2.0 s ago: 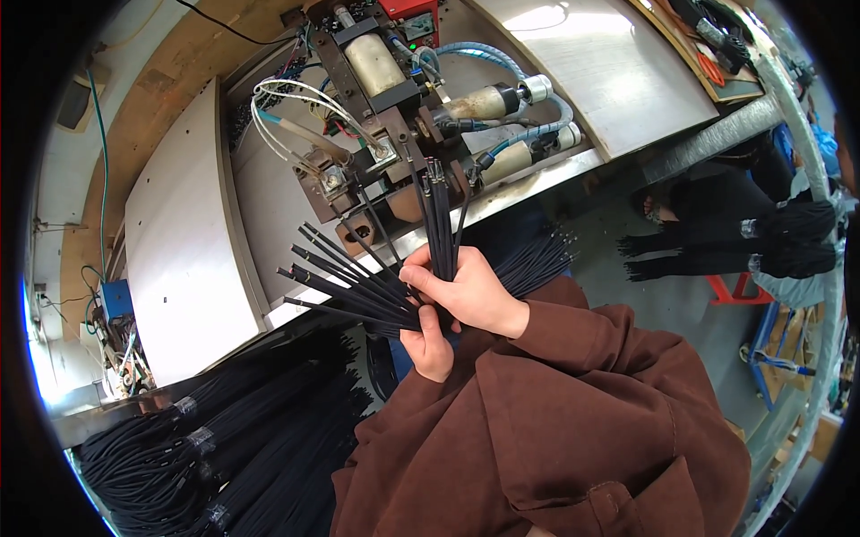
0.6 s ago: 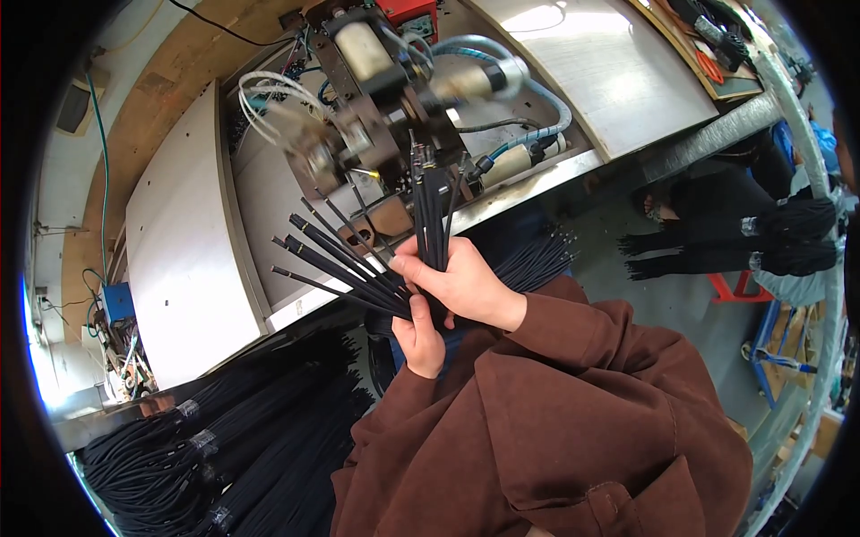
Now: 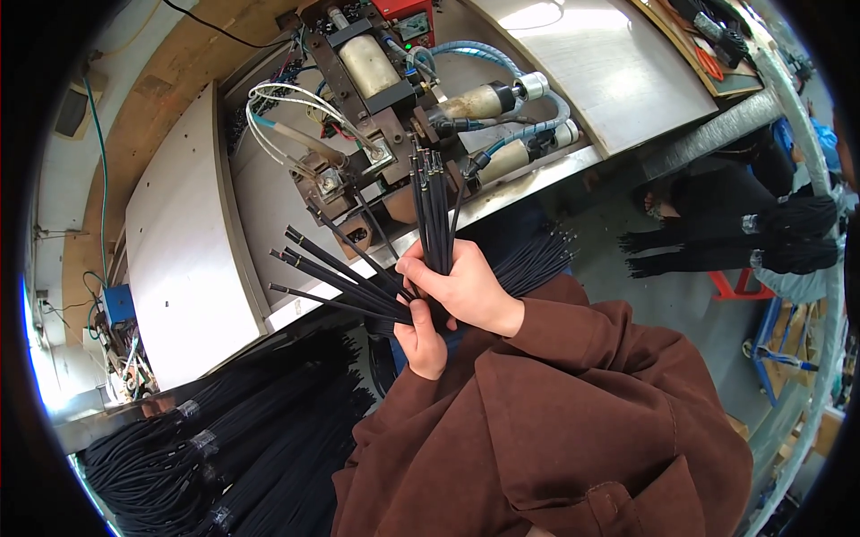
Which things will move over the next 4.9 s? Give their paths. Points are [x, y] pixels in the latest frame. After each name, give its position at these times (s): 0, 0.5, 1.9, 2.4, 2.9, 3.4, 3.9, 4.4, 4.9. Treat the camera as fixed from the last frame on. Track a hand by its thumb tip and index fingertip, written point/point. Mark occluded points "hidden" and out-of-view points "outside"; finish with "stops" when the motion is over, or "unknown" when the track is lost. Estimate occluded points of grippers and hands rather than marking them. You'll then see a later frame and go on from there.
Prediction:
left hand: [413, 299]/[426, 280] [410, 295]/[426, 282] [414, 296]/[431, 285] [413, 294]/[429, 280] [413, 297]/[431, 284] [416, 299]/[432, 285] [411, 294]/[433, 282] [417, 296]/[434, 275] [410, 290]/[417, 258]

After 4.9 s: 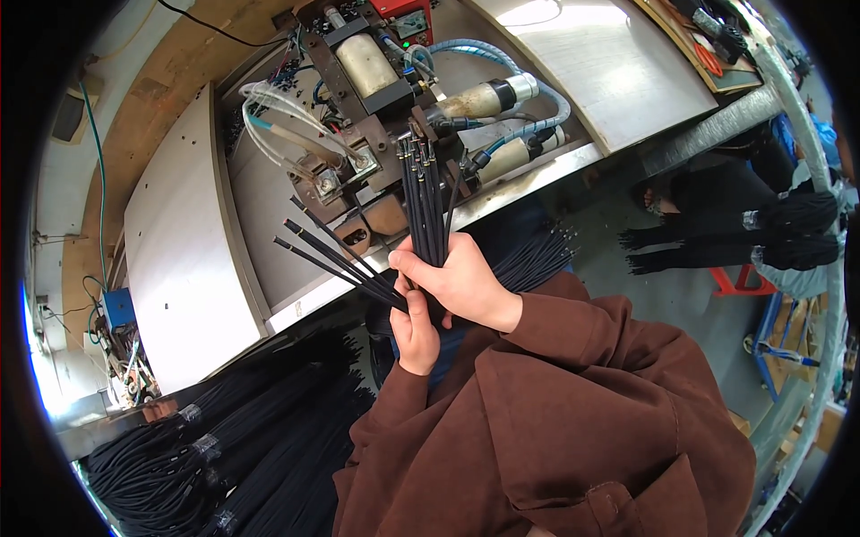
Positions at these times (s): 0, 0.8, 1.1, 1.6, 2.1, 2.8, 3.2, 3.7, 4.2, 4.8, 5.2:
loose bunch of black cords: [426, 250] [435, 255] [433, 255] [428, 252] [433, 250] [447, 257] [433, 250] [438, 258] [435, 250] [467, 261] [583, 335]
left hand: [410, 289]/[417, 257] [414, 294]/[430, 268] [416, 296]/[430, 269] [416, 292]/[437, 277] [412, 291]/[432, 269] [422, 294]/[441, 277] [414, 292]/[428, 264] [420, 293]/[446, 282] [420, 289]/[434, 269] [449, 303]/[441, 273] [500, 305]/[495, 269]
right hand: [398, 257]/[400, 265] [405, 264]/[406, 272] [403, 266]/[402, 273] [395, 274]/[397, 275] [401, 261]/[403, 269] [412, 272]/[411, 279] [400, 261]/[400, 268] [402, 283]/[402, 286] [401, 266]/[403, 274] [437, 279]/[443, 280] [627, 335]/[627, 357]

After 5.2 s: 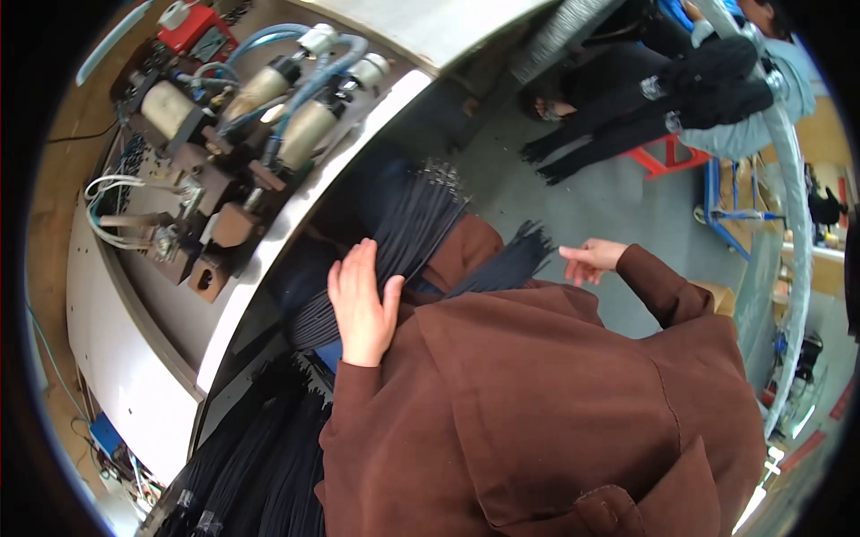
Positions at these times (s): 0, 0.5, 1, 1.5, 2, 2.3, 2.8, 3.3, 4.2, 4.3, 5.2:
loose bunch of black cords: [497, 273] [503, 242] [522, 163] [406, 225] [355, 336] [456, 277] [304, 292] [273, 314] [244, 321] [242, 321] [262, 323]
tied bundle of metal-tipped black cords: [396, 255] [396, 255] [396, 255] [429, 226] [442, 303] [363, 357] stops
left hand: [395, 276]/[372, 242] [390, 274]/[372, 244] [533, 212]/[498, 158] [458, 238]/[446, 238] [427, 340]/[420, 333] [482, 301]/[463, 274] [382, 295]/[334, 288] [328, 305]/[330, 298] [283, 307]/[284, 298] [280, 306]/[281, 296] [312, 309]/[312, 300]
right hand: [556, 251]/[568, 272] [526, 182]/[507, 183] [534, 125]/[510, 104] [373, 284]/[361, 271] [495, 294]/[486, 278] [470, 280]/[407, 237] [255, 323]/[276, 317] [284, 313]/[283, 294] [261, 276]/[265, 292] [259, 275]/[265, 292] [290, 293]/[293, 297]

